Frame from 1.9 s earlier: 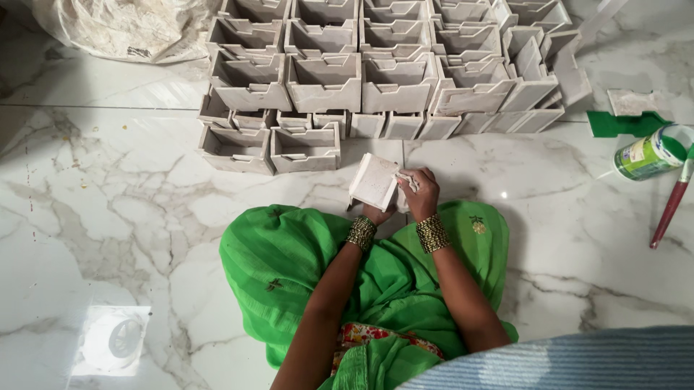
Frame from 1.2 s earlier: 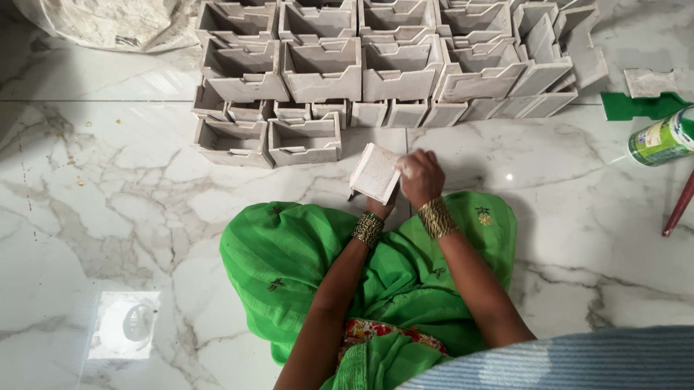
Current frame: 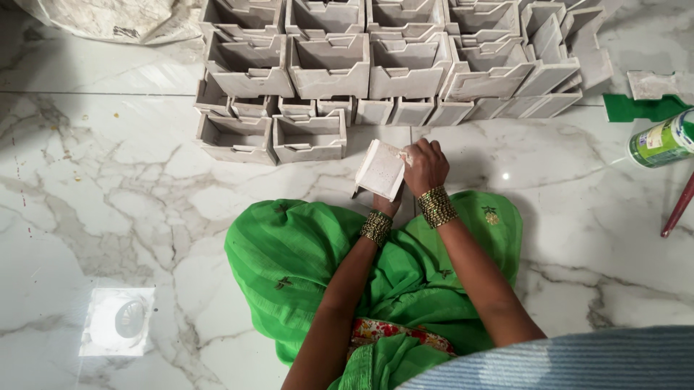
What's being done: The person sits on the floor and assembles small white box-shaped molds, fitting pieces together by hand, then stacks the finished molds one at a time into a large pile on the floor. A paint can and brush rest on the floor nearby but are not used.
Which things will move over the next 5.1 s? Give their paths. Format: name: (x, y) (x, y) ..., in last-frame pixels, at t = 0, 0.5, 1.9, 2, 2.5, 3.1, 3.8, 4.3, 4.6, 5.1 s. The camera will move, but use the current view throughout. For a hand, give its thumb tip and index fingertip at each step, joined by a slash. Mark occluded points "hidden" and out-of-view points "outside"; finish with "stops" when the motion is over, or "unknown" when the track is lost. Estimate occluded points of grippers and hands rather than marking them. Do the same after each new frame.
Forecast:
small white box mold: (381, 171) (379, 170) (386, 162) (384, 163) (384, 166) (385, 160) (370, 177) stops
small white rag: (407, 158) (404, 153) (358, 184) (361, 187) (373, 200) (412, 169) (364, 222) (393, 199) (385, 193) (373, 159)
left hand: (407, 176)/(405, 159) (405, 173)/(404, 159) (389, 162)/(383, 160) (402, 163)/(394, 155) (392, 182)/(388, 186) (401, 176)/(396, 161) (324, 159)/(346, 156) (334, 148)/(348, 151) (336, 147)/(350, 155) (338, 146)/(350, 158)
right hand: (405, 156)/(408, 152) (403, 152)/(403, 150) (361, 182)/(358, 180) (366, 165)/(362, 163) (374, 199)/(373, 196) (406, 167)/(408, 162) (359, 219)/(360, 218) (382, 188)/(384, 182) (372, 179)/(375, 174) (355, 148)/(359, 143)

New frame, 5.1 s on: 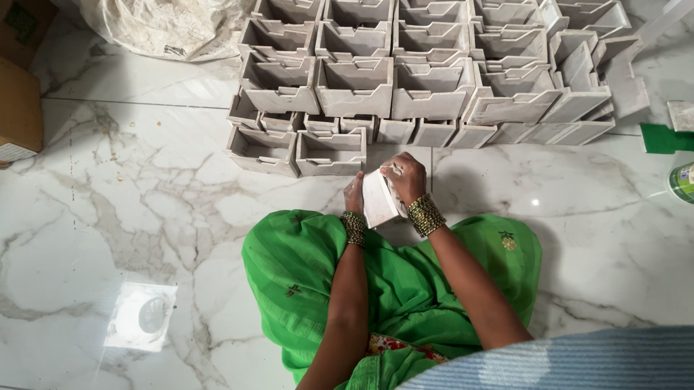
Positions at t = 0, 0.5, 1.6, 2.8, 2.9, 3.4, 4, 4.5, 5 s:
small white box mold: (386, 196) (386, 197) (387, 198) (385, 196) (390, 197) (403, 195) stops
small white rag: (394, 177) (404, 202) (416, 191) (395, 192) (398, 205) (397, 215) (392, 219) (440, 191) (419, 195)
left hand: (360, 162)/(372, 174) (357, 164)/(370, 171) (355, 162)/(368, 173) (356, 161)/(373, 166) (355, 162)/(372, 167) (357, 158)/(371, 166) (359, 161)/(369, 159) (372, 165)/(359, 153) (388, 176)/(372, 165)
right hand: (377, 166)/(380, 161) (391, 198)/(393, 194) (402, 189)/(411, 177) (381, 185)/(379, 184) (385, 200)/(384, 196) (384, 212)/(383, 206) (376, 215)/(374, 207) (429, 179)/(432, 170) (410, 191)/(412, 180)

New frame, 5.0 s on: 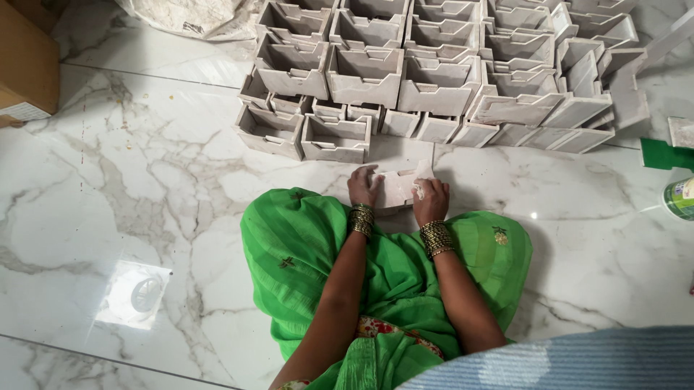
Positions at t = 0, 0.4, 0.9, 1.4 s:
small white rag: (419, 190) (393, 199) (388, 191) (385, 186)
left hand: (390, 169)/(376, 157) (375, 160)/(360, 148) stops
right hand: (411, 185)/(413, 174) (382, 197)/(384, 180) (380, 189)/(378, 182) (378, 182)/(378, 177)

